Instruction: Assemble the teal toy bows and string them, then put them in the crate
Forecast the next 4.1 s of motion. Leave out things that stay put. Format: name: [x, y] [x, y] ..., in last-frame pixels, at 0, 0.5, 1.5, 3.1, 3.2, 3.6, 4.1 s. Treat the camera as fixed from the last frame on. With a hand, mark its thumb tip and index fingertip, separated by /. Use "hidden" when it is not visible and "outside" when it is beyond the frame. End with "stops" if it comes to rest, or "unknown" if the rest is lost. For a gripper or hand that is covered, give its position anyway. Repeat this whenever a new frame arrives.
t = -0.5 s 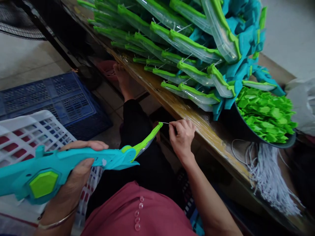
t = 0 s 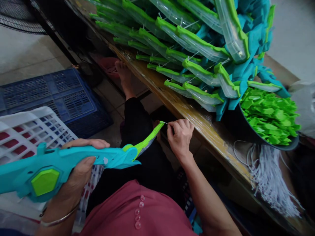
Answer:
teal and green toy bow: [45, 172] [47, 171] [48, 171] [134, 200] [122, 231] hidden hidden
left hand: [97, 154]/[91, 143] [96, 154]/[91, 143] [97, 152]/[92, 143] outside/[11, 153] unknown

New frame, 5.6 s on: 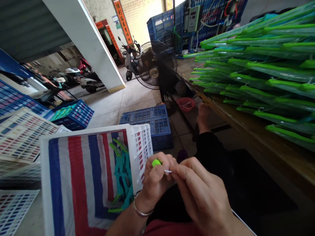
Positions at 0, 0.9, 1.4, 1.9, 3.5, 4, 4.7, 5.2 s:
teal and green toy bow: [157, 163] [158, 170] [157, 170] [157, 168] [179, 212] [184, 214] [199, 217] [207, 220]
white bow string: [168, 172] [162, 172] [160, 172] [223, 203] [182, 149] [171, 158] [261, 212] [292, 225]
left hand: [160, 165]/[165, 177] [146, 160]/[164, 168] [147, 158]/[162, 168] [147, 157]/[162, 169] [174, 151]/[181, 154] [175, 156]/[175, 156] [182, 154]/[184, 162] [194, 158]/[189, 163]
right hand: [177, 173]/[169, 169] [171, 173]/[162, 170] [167, 172]/[160, 166] [167, 174]/[158, 164] [195, 137]/[193, 139] [170, 155]/[169, 157] [185, 155]/[187, 163] [199, 163]/[194, 166]

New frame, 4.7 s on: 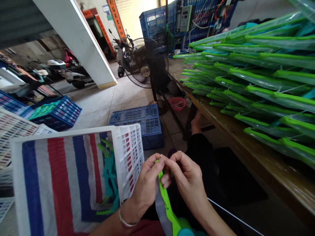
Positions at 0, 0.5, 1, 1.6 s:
teal and green toy bow: [176, 223] [183, 226] [169, 205] outside
white bow string: [231, 215] [255, 227] [176, 166] [232, 221]
left hand: [165, 158]/[168, 166] [176, 163]/[172, 167] [175, 166]/[173, 168] [174, 169]/[169, 171]
right hand: [167, 160]/[170, 168] [180, 168]/[175, 171] [180, 168]/[178, 167] [177, 168]/[172, 173]

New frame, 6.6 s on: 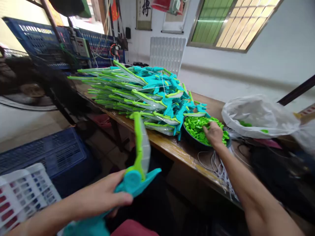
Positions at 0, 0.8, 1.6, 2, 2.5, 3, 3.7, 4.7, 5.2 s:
teal and green toy bow: [91, 220] [118, 184] [131, 186] [106, 146] [89, 141] [97, 141] [107, 148] hidden hidden
green hexagonal cap: hidden [152, 179] [139, 191] [127, 177] [110, 154] [113, 153] [116, 154] hidden hidden
left hand: [139, 196]/[141, 187] [146, 161]/[147, 162] [161, 167]/[163, 165] [114, 114]/[118, 115] [85, 102]/[92, 104] [100, 105]/[105, 106] [106, 137]/[107, 116] unknown
right hand: [203, 126]/[205, 125] [152, 182]/[152, 172] [142, 195]/[138, 190] [134, 182]/[128, 171] [117, 159]/[112, 152] [120, 156]/[117, 150] [116, 154]/[119, 142] [136, 154]/[137, 149] [193, 126]/[195, 129]

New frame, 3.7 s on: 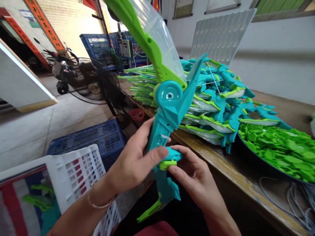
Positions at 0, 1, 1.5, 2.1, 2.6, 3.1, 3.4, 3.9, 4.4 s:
teal and green toy bow: [162, 157] hidden hidden [137, 169] [157, 188] [157, 187] [158, 183] [159, 188] [156, 186]
green hexagonal cap: hidden hidden hidden hidden [167, 191] [158, 193] [158, 191] [160, 197] [158, 196]
right hand: [170, 166]/[169, 149] [185, 166]/[183, 159] [253, 138]/[257, 142] [262, 135]/[262, 135] [170, 190]/[169, 183] [164, 193]/[160, 188] [162, 192]/[161, 180] [159, 197]/[157, 176] [162, 198]/[160, 193]

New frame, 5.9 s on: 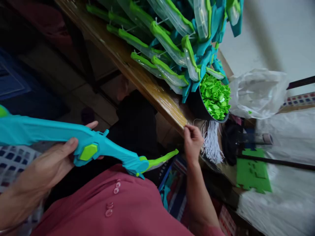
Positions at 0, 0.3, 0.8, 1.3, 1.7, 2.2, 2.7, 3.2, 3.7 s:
teal and green toy bow: [90, 143] [98, 141] [80, 154] [25, 192] [122, 171] [111, 175] [102, 163] [8, 185] [9, 185]
green hexagonal cap: [89, 152] [98, 148] [87, 157] [59, 178] [116, 176] [106, 181] hidden hidden hidden
white bow string: hidden [195, 121] [168, 124] [131, 131] [147, 137] [151, 141] [157, 144] [173, 145] [169, 146]
left hand: [79, 130]/[91, 122] [90, 131]/[104, 128] unknown
right hand: [184, 127]/[182, 127] [192, 126]/[196, 130] [173, 133]/[171, 137] [136, 151]/[134, 156] [140, 152]/[133, 153] [169, 125]/[167, 122] [199, 130]/[199, 129] [183, 130]/[179, 129] [181, 127]/[177, 129]

